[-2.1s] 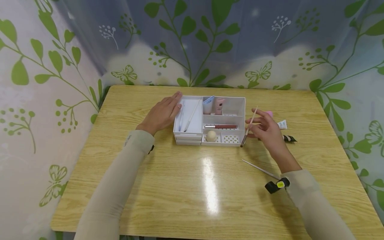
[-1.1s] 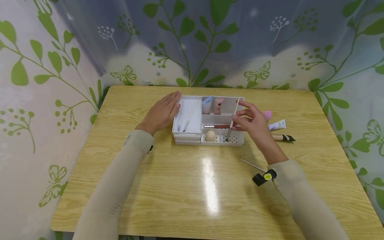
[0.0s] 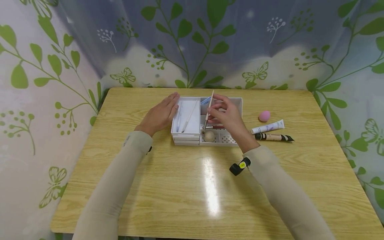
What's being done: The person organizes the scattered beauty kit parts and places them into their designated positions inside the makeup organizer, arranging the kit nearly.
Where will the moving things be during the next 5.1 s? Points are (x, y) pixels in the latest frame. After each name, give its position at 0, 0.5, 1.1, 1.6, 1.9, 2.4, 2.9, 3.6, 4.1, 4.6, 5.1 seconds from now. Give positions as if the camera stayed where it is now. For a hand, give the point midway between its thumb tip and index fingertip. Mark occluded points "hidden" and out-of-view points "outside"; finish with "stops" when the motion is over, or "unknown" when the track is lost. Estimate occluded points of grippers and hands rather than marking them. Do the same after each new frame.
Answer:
pale pink makeup brush with dark tip: (208, 112) (201, 110) (195, 110) (188, 111) (190, 112) (190, 113) (186, 116) stops
right hand: (210, 103) (203, 102) (197, 102) (194, 103) (192, 106) (189, 109) (187, 112) (210, 112) (223, 115) (235, 124) (244, 135)

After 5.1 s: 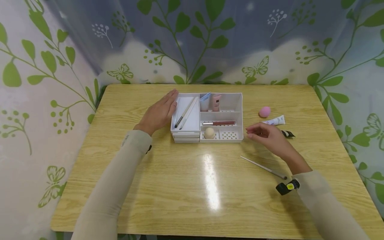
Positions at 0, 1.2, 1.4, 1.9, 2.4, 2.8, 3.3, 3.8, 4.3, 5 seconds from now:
thin white makeup brush: (263, 167) (263, 167) (262, 161) (261, 157) (260, 151) (260, 145) (258, 134) (251, 128) (240, 120) (225, 114)
right hand: (244, 132) (247, 157) (248, 152) (253, 151) (254, 148) (255, 142) (252, 131) (245, 122) (238, 114) (225, 107)

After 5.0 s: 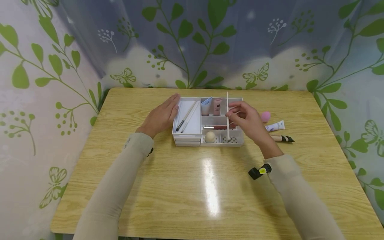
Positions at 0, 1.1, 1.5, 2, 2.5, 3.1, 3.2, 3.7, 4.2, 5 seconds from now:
thin white makeup brush: (228, 117) (207, 114) (201, 114) (199, 114) (197, 113) (196, 115) (194, 115) (184, 116) (184, 115) (189, 118)
right hand: (226, 111) (208, 104) (204, 103) (202, 103) (201, 102) (197, 110) (195, 111) (187, 115) (185, 119) (194, 114)

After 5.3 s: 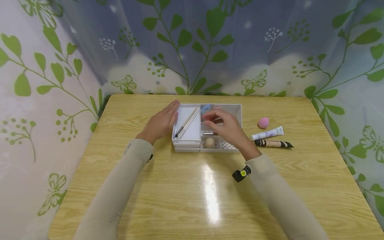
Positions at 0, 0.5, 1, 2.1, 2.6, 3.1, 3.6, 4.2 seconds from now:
right hand: (204, 120) (230, 112) (251, 108) (258, 115) (259, 118) (260, 119) (261, 116) (254, 118)

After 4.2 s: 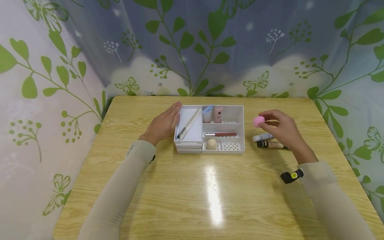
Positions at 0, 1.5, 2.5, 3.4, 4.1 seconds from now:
pink makeup sponge: (259, 122) (230, 145) stops
right hand: (256, 119) (228, 143) (237, 136) (270, 138) (277, 147)

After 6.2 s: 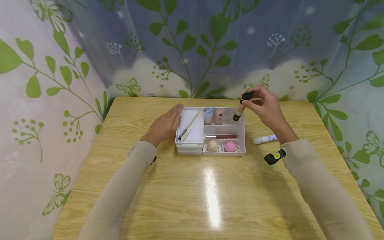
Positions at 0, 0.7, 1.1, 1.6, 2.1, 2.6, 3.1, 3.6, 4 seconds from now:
beige and black cosmetic tube: (241, 107) (230, 114) stops
right hand: (241, 98) (228, 109) (228, 109) (236, 107) (254, 114) (269, 125) (273, 132) (274, 136) (275, 136)

